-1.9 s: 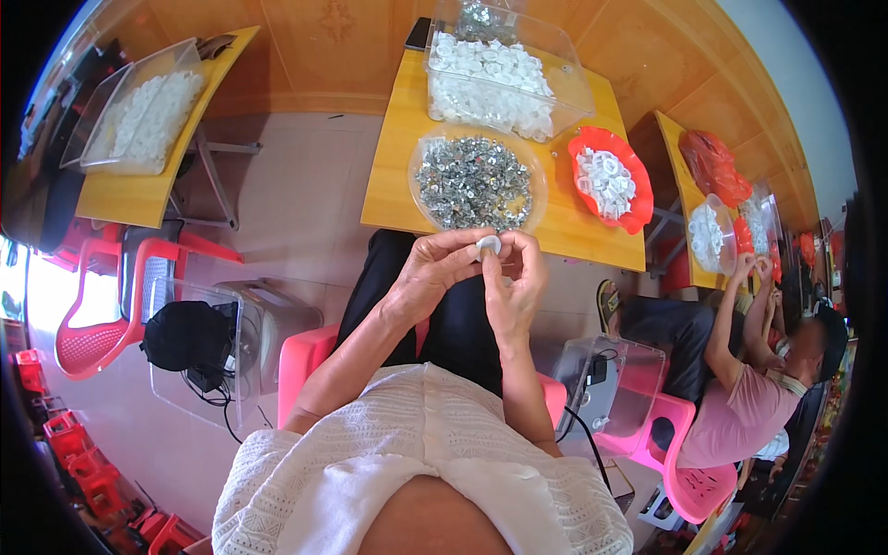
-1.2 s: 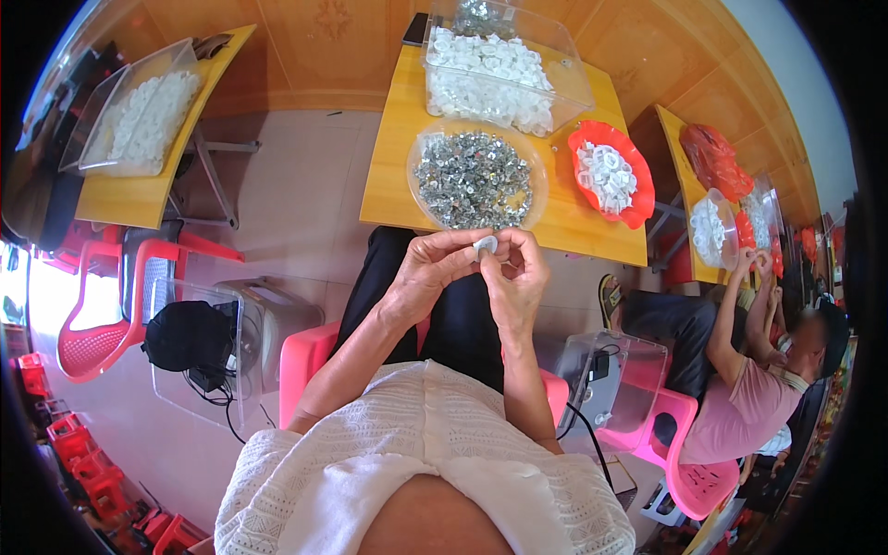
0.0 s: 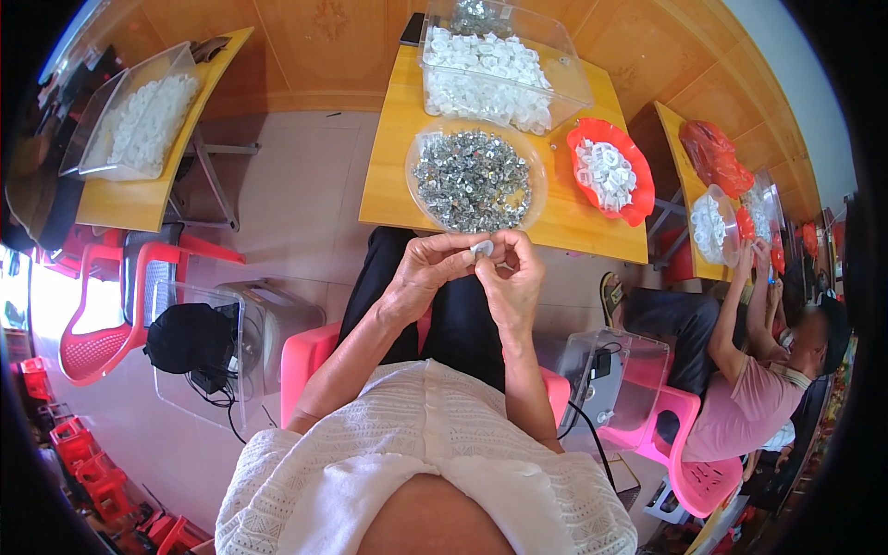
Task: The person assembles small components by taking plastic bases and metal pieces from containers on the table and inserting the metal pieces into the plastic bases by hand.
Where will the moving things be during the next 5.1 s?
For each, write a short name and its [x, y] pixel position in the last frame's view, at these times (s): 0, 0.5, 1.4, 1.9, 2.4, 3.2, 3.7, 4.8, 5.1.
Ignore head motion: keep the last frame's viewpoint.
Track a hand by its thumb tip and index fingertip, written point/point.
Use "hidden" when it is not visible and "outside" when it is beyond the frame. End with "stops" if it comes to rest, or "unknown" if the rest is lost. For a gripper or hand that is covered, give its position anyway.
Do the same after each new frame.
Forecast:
white round plastic base: [481, 250] [478, 248] [460, 246] [457, 249] [455, 249] hidden hidden hidden hidden
white round plastic base: hidden hidden hidden hidden hidden hidden hidden [471, 180] [451, 251]
left hand: [471, 253]/[484, 238] [465, 243]/[481, 232] [455, 246]/[463, 231] [453, 246]/[460, 235] [450, 249]/[457, 239] [457, 251]/[463, 246] [442, 241]/[449, 239] [440, 217]/[440, 189] [451, 258]/[458, 242]
right hand: [478, 251]/[489, 242] [488, 248]/[490, 238] [472, 249]/[474, 240] [468, 252]/[471, 244] [463, 253]/[465, 246] [614, 184]/[619, 177] [524, 73]/[524, 69] [478, 174]/[474, 170] [458, 256]/[454, 252]

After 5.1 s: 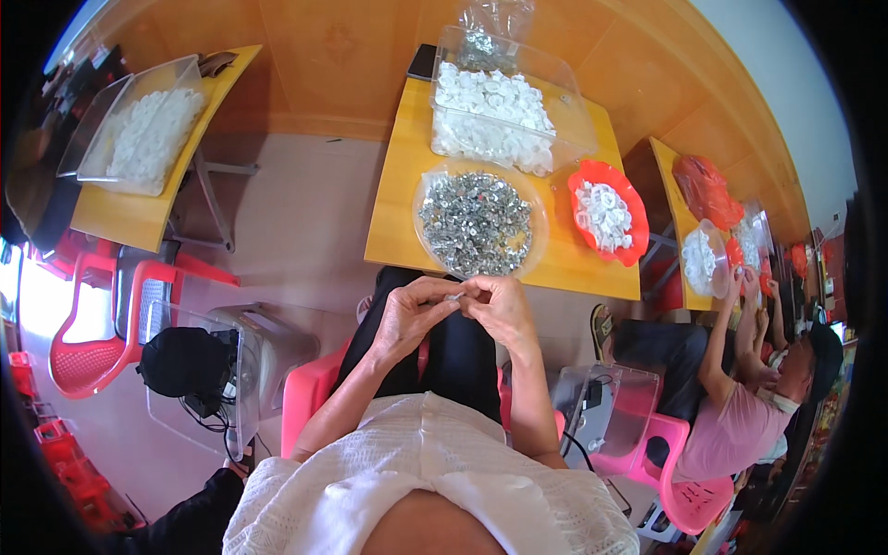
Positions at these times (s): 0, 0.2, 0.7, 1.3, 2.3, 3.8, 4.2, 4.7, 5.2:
small silver metal piece: hidden hidden hidden hidden hidden hidden hidden [494, 239] [472, 287]
left hand: [455, 303]/[463, 288] [452, 299]/[460, 291] [421, 282]/[439, 278] [421, 286]/[441, 282] [426, 288]/[444, 283] [431, 292]/[447, 286] unknown
right hand: [460, 299]/[457, 295] [473, 299]/[474, 292] [498, 246]/[501, 240] [495, 246]/[495, 234] [500, 236]/[503, 229] [509, 233]/[507, 227] [489, 242]/[490, 238] [501, 235]/[502, 230] [472, 296]/[482, 287]

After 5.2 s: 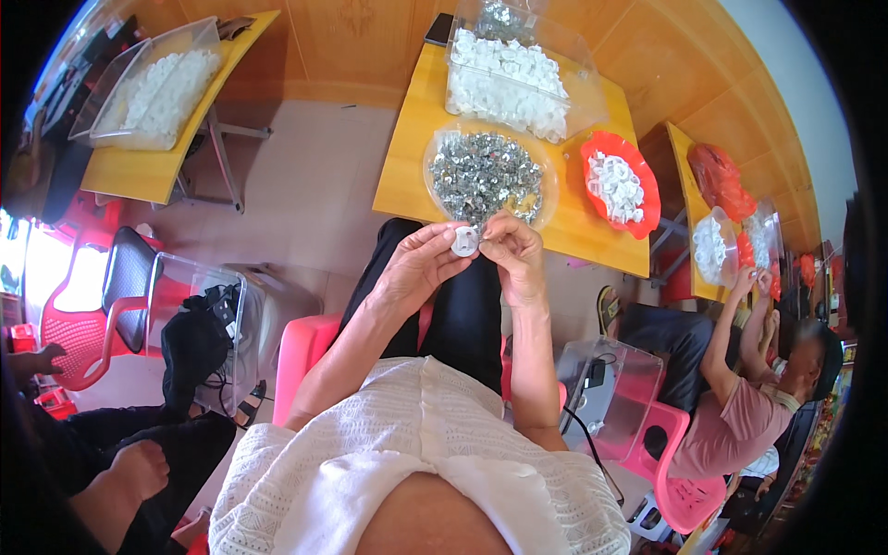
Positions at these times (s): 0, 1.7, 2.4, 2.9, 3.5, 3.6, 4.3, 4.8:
small silver metal piece: [480, 236] [477, 253] stops
right hand: [480, 246]/[491, 237] [481, 257]/[483, 252] [485, 260]/[486, 255] [481, 264]/[484, 255] [475, 254]/[477, 252] [476, 251]/[479, 250] [470, 254]/[481, 246] [468, 254]/[477, 247]

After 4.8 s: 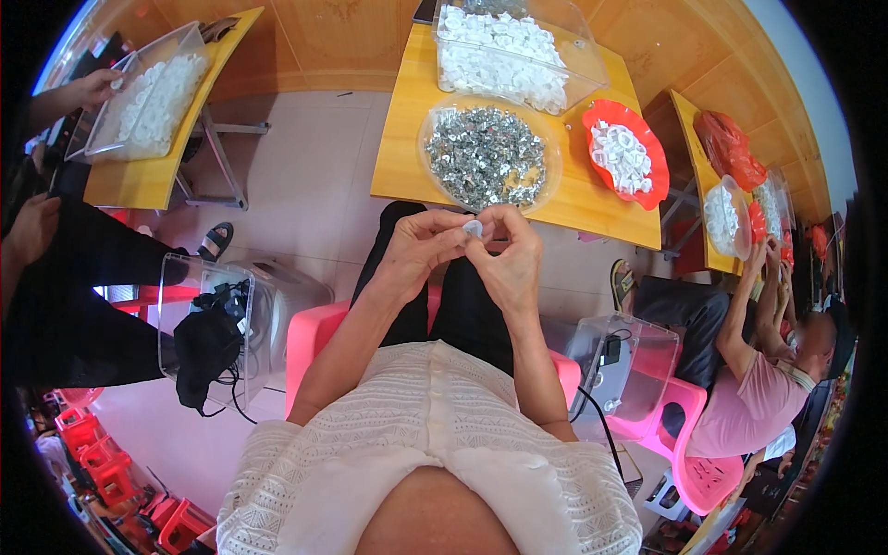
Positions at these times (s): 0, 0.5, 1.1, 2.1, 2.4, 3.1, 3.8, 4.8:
white round plastic base: [473, 229] [492, 204] hidden hidden hidden hidden hidden hidden
white round plastic base: hidden hidden hidden [495, 22] [462, 96] [470, 217] [450, 219] [454, 221]
left hand: [459, 230]/[468, 218] [451, 213]/[463, 202] [443, 216]/[457, 208] [422, 193]/[440, 185] [419, 173]/[442, 160] [449, 214]/[469, 199] [433, 219]/[444, 207] [435, 221]/[446, 204]
right hand: [470, 232]/[479, 224] [507, 203]/[512, 196] [622, 128]/[627, 122] [492, 36]/[487, 7] [472, 112]/[462, 50] [477, 236]/[478, 180] [529, 182]/[530, 171] [514, 173]/[511, 164]

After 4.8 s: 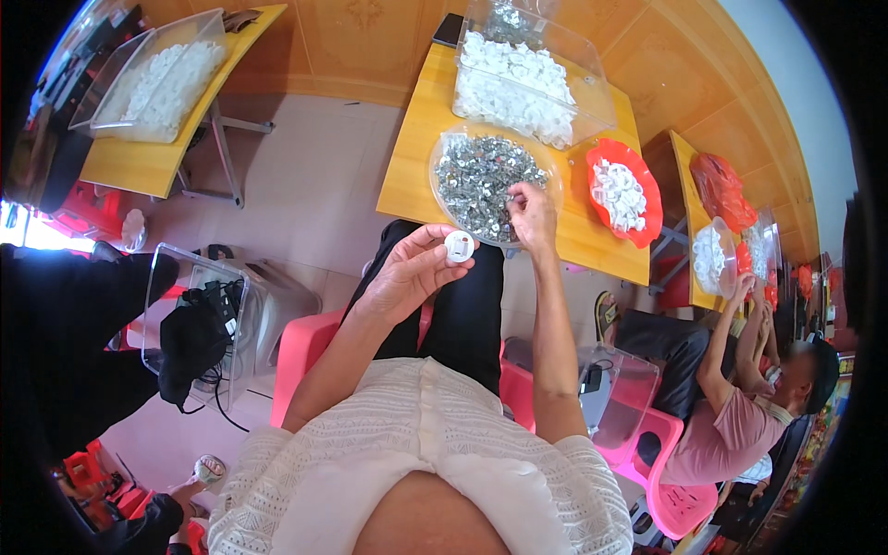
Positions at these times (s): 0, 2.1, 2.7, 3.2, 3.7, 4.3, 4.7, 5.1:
small silver metal piece: hidden [511, 199] [506, 203] [498, 218] [472, 251] stops
left hand: [441, 246]/[453, 231] [449, 254]/[458, 239] [450, 253]/[460, 236] [448, 249]/[460, 232] [455, 250]/[464, 234] [456, 252]/[464, 233] stops
right hand: [515, 203]/[513, 194] [519, 197]/[520, 192] [516, 201]/[511, 195] [507, 217]/[502, 211] [478, 252]/[475, 245] [472, 257]/[472, 246] [480, 254]/[483, 245] [478, 258]/[481, 250]

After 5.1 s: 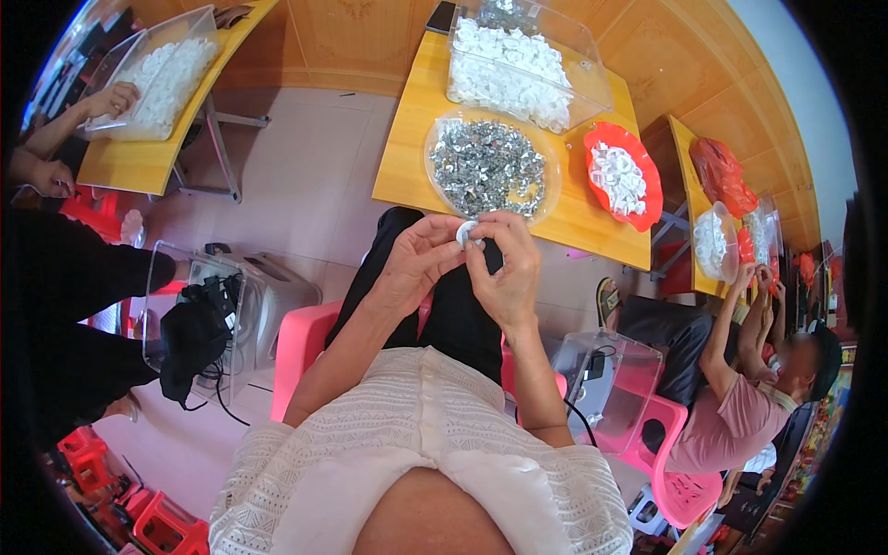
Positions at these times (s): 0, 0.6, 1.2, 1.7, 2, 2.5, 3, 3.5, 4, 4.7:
left hand: [455, 242]/[463, 222] [460, 243]/[468, 225] [461, 246]/[470, 231] [463, 242]/[472, 227] [459, 237]/[472, 227] [460, 237]/[473, 226] [456, 241]/[464, 229] [453, 243]/[460, 230] [461, 243]/[466, 229] [434, 241]/[437, 228]
right hand: [475, 241]/[478, 233] [475, 232]/[488, 222] [473, 241]/[488, 227] [482, 242]/[491, 227] [484, 245]/[490, 228] [483, 242]/[486, 233] [469, 242]/[470, 235] [465, 243]/[465, 240] [469, 243]/[472, 240] [639, 203]/[648, 197]

